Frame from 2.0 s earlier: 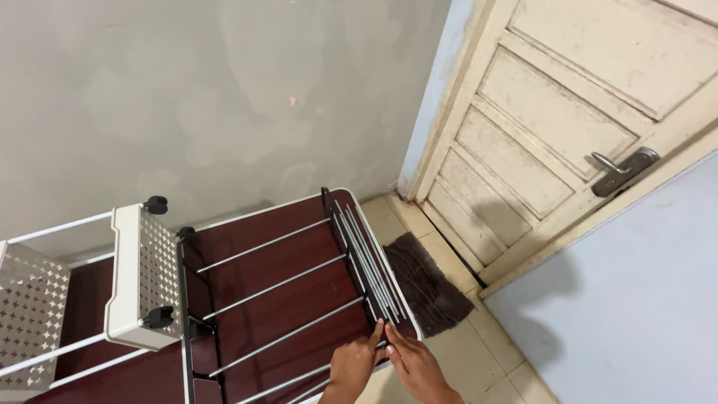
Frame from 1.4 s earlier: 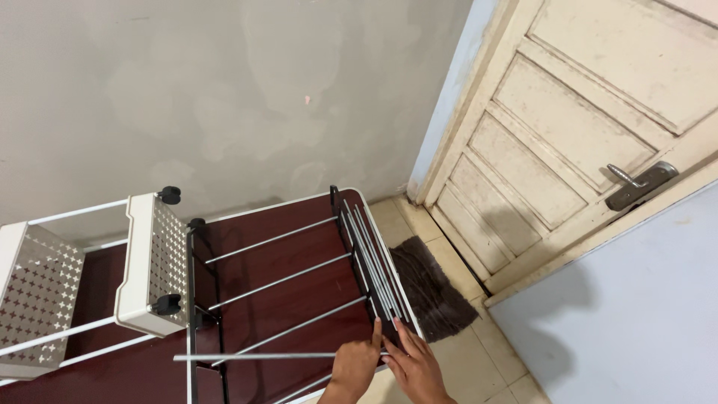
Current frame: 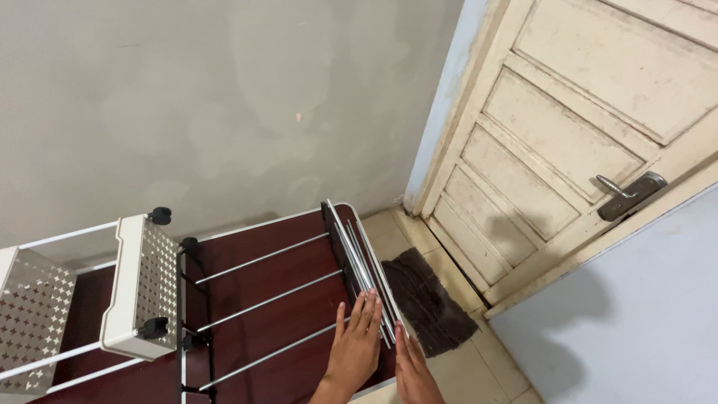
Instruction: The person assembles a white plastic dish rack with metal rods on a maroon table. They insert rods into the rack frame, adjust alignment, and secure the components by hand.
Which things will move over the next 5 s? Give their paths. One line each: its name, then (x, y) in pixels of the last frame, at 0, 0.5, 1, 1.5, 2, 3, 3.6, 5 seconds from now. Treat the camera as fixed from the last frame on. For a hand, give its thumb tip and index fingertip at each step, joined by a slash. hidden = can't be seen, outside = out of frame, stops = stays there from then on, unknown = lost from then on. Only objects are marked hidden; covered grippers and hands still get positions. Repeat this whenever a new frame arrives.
left hand: (375, 334)/(377, 300) (384, 333)/(372, 304) (384, 338)/(368, 311) (383, 347)/(367, 318) (377, 348)/(363, 320) (378, 351)/(361, 325) (308, 366)/(289, 339) outside/(189, 366)
right hand: (398, 359)/(401, 327) (405, 350)/(404, 322) (401, 342)/(400, 319) (398, 346)/(396, 320) (395, 349)/(389, 328) (386, 344)/(387, 323) (380, 331)/(378, 316) (372, 333)/(372, 306)

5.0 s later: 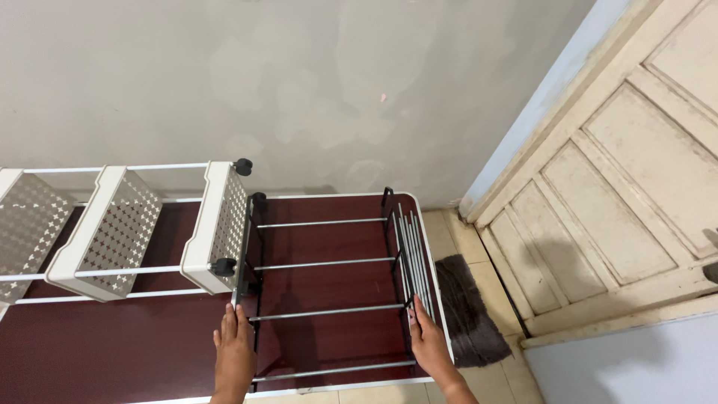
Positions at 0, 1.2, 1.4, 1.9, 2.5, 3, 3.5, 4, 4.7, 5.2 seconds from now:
silver metal rod: (333, 370) (322, 370) (319, 371) (315, 374) (313, 373) (313, 369) (312, 369) (316, 379) stops
left hand: (238, 345)/(236, 307) (409, 377)/(407, 347) (407, 368)/(407, 357) (396, 364)/(402, 359) (393, 370)/(401, 361) (385, 363)/(398, 340) (376, 364)/(386, 341) (386, 382)/(373, 345) (372, 352)/(366, 317) (385, 330)/(381, 297)
right hand: (411, 323)/(416, 296) (414, 348)/(419, 316) (414, 350)/(418, 316) (411, 349)/(414, 316) (412, 352)/(411, 322) (412, 352)/(413, 320) (415, 355)/(416, 320) (413, 351)/(420, 322) (405, 346)/(419, 315) (409, 331)/(422, 299)

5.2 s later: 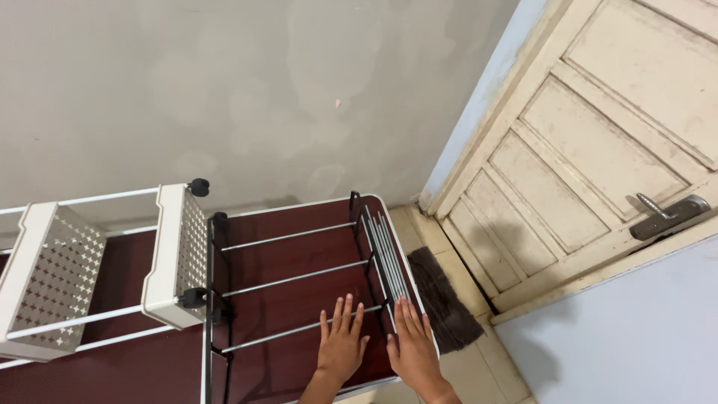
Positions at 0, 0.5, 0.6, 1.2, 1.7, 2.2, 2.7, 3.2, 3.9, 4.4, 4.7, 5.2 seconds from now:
left hand: (367, 338)/(360, 306) (378, 326)/(370, 295) (380, 326)/(370, 296) (377, 318)/(378, 311) (382, 322)/(377, 306) (369, 340)/(361, 318) (365, 324)/(347, 299) (361, 311)/(345, 289) (363, 296)/(347, 273) (367, 282)/(361, 261) (369, 275)/(366, 273) (372, 272)/(367, 268)
right hand: (391, 335)/(399, 302) (387, 322)/(392, 289) (386, 320)/(391, 287) (385, 316)/(386, 287) (388, 317)/(388, 288) (387, 315)/(390, 288) (384, 317)/(389, 289) (377, 311)/(386, 283) (374, 287)/(381, 259) (374, 278)/(378, 256) (375, 277)/(380, 257) (379, 276)/(383, 255)

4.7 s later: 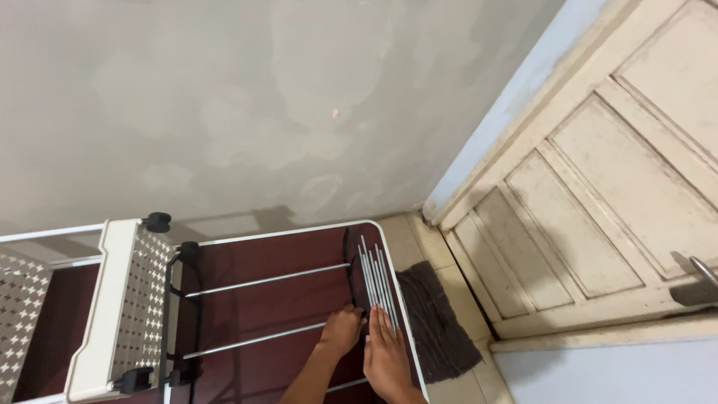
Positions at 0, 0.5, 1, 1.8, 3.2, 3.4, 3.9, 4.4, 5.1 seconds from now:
black plastic rack side frame: (362, 323) (363, 324) (364, 325) (366, 322) (358, 314) (359, 314) (371, 309) (369, 305) (374, 311)
black plastic rack side frame: (174, 346) (174, 346) (174, 346) (174, 346) (174, 346) (174, 346) (172, 330) (183, 332) (178, 351)
silver metal rod: (267, 279) (267, 279) (267, 279) (267, 279) (268, 286) (268, 287) (270, 289) (275, 292) (276, 287)
left hand: (363, 321)/(359, 317) (367, 320)/(361, 312) (361, 337)/(347, 309) (346, 322)/(334, 291) (353, 272)/(351, 266) (353, 271)/(352, 267) (356, 279)/(349, 268) (337, 295)/(336, 273) (336, 304)/(334, 274)
right hand: (369, 337)/(376, 310) (374, 337)/(380, 309) (374, 337)/(380, 307) (363, 330)/(379, 298) (356, 312)/(368, 286) (356, 313)/(369, 285) (364, 311)/(377, 285) (361, 309)/(371, 283) (372, 329)/(379, 292)

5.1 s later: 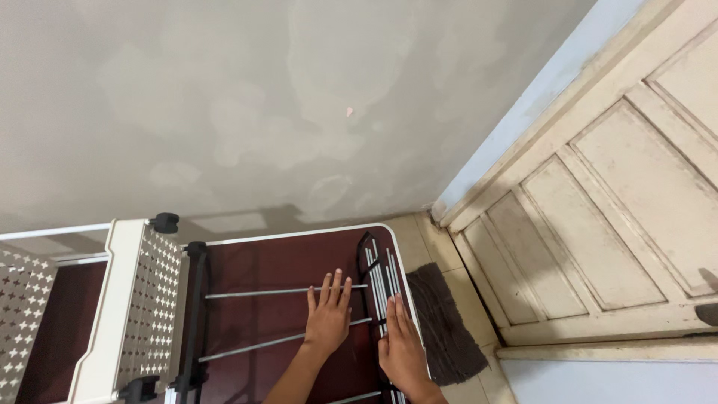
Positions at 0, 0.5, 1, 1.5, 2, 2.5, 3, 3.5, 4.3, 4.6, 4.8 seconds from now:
black plastic rack side frame: (388, 320) (397, 329) (407, 349) (407, 349) (403, 343) (403, 341) (403, 341) (406, 354) stops
left hand: (348, 309)/(347, 278) (361, 332)/(358, 301) (369, 357)/(365, 323) (366, 374)/(359, 341) (368, 376)/(362, 346) (367, 369)/(360, 339) (369, 367)/(360, 335) (373, 364)/(363, 333) (352, 393)/(338, 358) (347, 398)/(335, 361) outside/(328, 367)
right hand: (386, 338)/(394, 300) (407, 350)/(409, 312) (424, 344)/(428, 309) (426, 339)/(432, 312) (428, 347)/(431, 320) (429, 351)/(430, 322) (420, 349)/(428, 323) (416, 350)/(422, 324) (400, 371)/(402, 341) (386, 382)/(389, 351) (375, 391)/(379, 358)

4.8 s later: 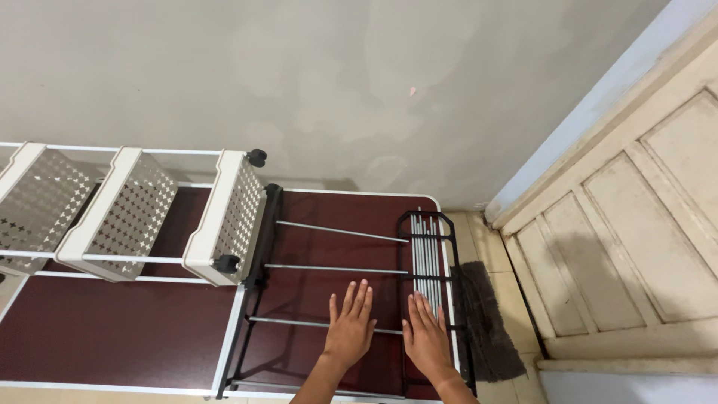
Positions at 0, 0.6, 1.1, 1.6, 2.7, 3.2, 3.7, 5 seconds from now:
black plastic rack side frame: (255, 281) (255, 281) (255, 281) (255, 281) (274, 277) stops
silver metal rod: (314, 389) (314, 389) (314, 389) (314, 389) (318, 403) (331, 391) (347, 378) (347, 324)
silver metal rod: (324, 325) (324, 325) (324, 325) (324, 325) (341, 331) (339, 310) (345, 310) (342, 323)
silver metal rod: (337, 269) (337, 269) (337, 269) (337, 269) (350, 265) (348, 263) (350, 261) (347, 268)
silver metal rod: (342, 231) (342, 231) (342, 231) (342, 231) (357, 229) (352, 227) stops
left hand: (372, 320)/(368, 289) (338, 331)/(335, 297) (302, 336)/(297, 302) (273, 349)/(266, 312) (250, 369)/(250, 324) (251, 359)/(250, 321) (252, 356)/(251, 318) (278, 347)/(272, 316)
right hand: (405, 322)/(411, 298) (368, 341)/(376, 314) (335, 347)/(342, 319) (310, 353)/(316, 324) (267, 386)/(260, 366) (267, 375)/(265, 366) (270, 369)/(269, 361) (302, 371)/(304, 364)

